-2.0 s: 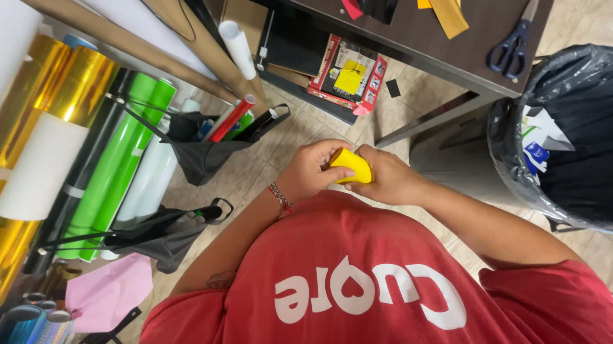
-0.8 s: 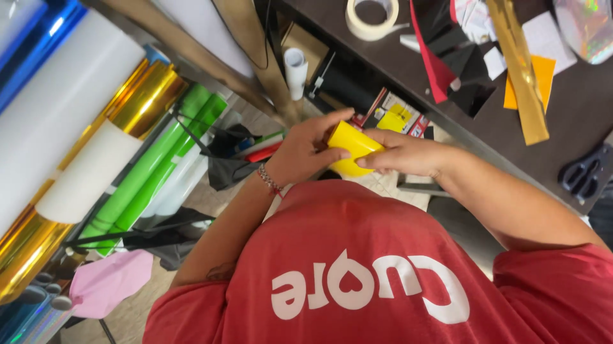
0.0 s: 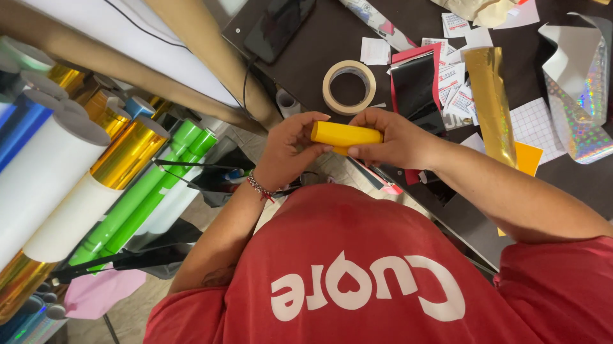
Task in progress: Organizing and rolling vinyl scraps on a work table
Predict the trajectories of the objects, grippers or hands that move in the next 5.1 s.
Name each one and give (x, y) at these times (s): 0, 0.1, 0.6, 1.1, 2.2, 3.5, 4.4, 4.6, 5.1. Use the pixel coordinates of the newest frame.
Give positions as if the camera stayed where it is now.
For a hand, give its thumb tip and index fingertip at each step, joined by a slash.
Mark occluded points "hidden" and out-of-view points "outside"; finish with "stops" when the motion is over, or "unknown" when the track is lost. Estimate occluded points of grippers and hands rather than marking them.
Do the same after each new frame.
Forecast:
small yellow vinyl roll: (347, 136) (350, 129) (361, 96) (327, 121) (330, 91) (321, 124) (204, 224) (173, 244) (206, 227)
masking tape roll: (349, 88) (349, 88) (349, 88) (343, 89) (308, 67) (310, 78) stops
left hand: (326, 144)/(321, 114) (333, 140)/(328, 109) (351, 112)/(346, 92) (326, 113)/(332, 105) (324, 98)/(329, 84) (330, 156)/(326, 115) (186, 222)/(227, 203) (156, 239)/(199, 227) (207, 252)/(215, 248)
right hand: (351, 155)/(348, 134) (354, 144)/(350, 127) (354, 112)/(358, 102) (369, 111)/(374, 102) (348, 146)/(344, 138) (320, 147)/(349, 75) (211, 212)/(166, 202) (186, 252)/(137, 229) (206, 230)/(206, 219)

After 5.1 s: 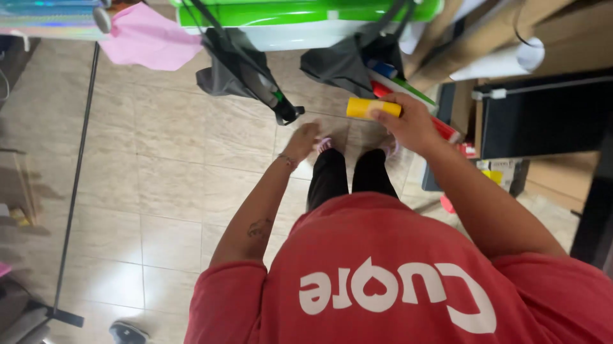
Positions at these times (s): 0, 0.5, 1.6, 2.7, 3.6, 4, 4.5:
small yellow vinyl roll: (374, 109) (258, 77) hidden hidden hidden hidden hidden
left hand: (321, 123)/(320, 124) (289, 178)/(289, 179) (526, 152)/(518, 148) outside outside outside outside
right hand: (374, 112)/(379, 100) (258, 79)/(272, 80) outside outside outside outside outside

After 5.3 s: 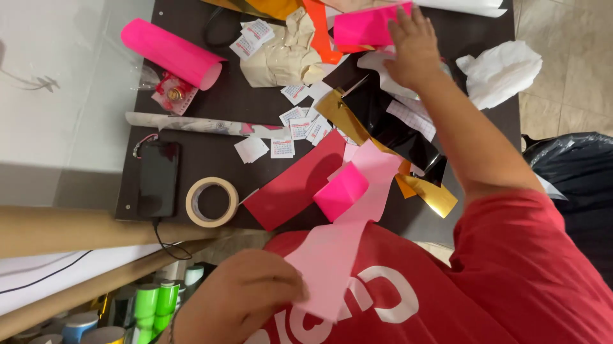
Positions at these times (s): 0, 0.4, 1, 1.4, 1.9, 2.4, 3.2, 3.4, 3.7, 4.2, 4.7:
large pink vinyl sheet with cutout: (369, 28) (369, 21) (412, 47) (434, 184) (440, 221) (419, 225) (370, 168) (361, 170) (370, 166) (387, 238) (393, 293)
long pink vinyl strip with pale backing: (347, 229) (348, 229) (372, 248) (358, 263) (359, 282) (353, 285) (343, 256) (343, 244) (358, 239) (387, 261) (381, 215)
left hand: (283, 289)/(301, 297) (290, 308)/(309, 294) (309, 263)/(308, 264) (317, 229)/(309, 242) (325, 251)/(309, 260) (327, 270)/(321, 263) (271, 185)/(275, 184) (266, 175)/(269, 171) (292, 152)/(294, 140) (355, 176)/(373, 143) (372, 248)/(377, 211)
right hand: (384, 64)/(390, 21) (401, 30)/(389, 25) outside (485, 82)/(492, 74) (480, 103)/(481, 86) (444, 120)/(442, 104) (438, 144)/(428, 142) (428, 149)/(415, 146) (398, 168)/(389, 159) (425, 219)/(445, 182) (388, 243)/(391, 236)

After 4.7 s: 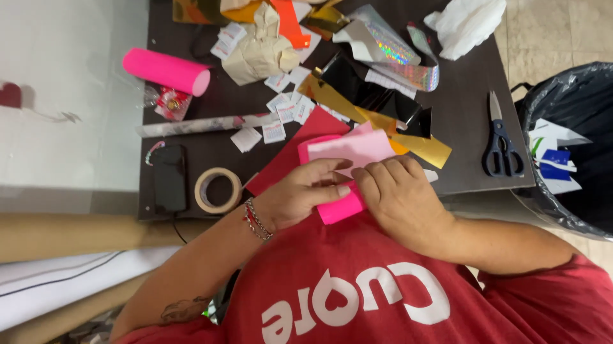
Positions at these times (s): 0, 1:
large pink vinyl sheet with cutout: (345, 196) (369, 192)
left hand: (348, 188)/(353, 159) (364, 203)/(359, 195)
right hand: (362, 180)/(364, 174) (383, 207)/(381, 188)

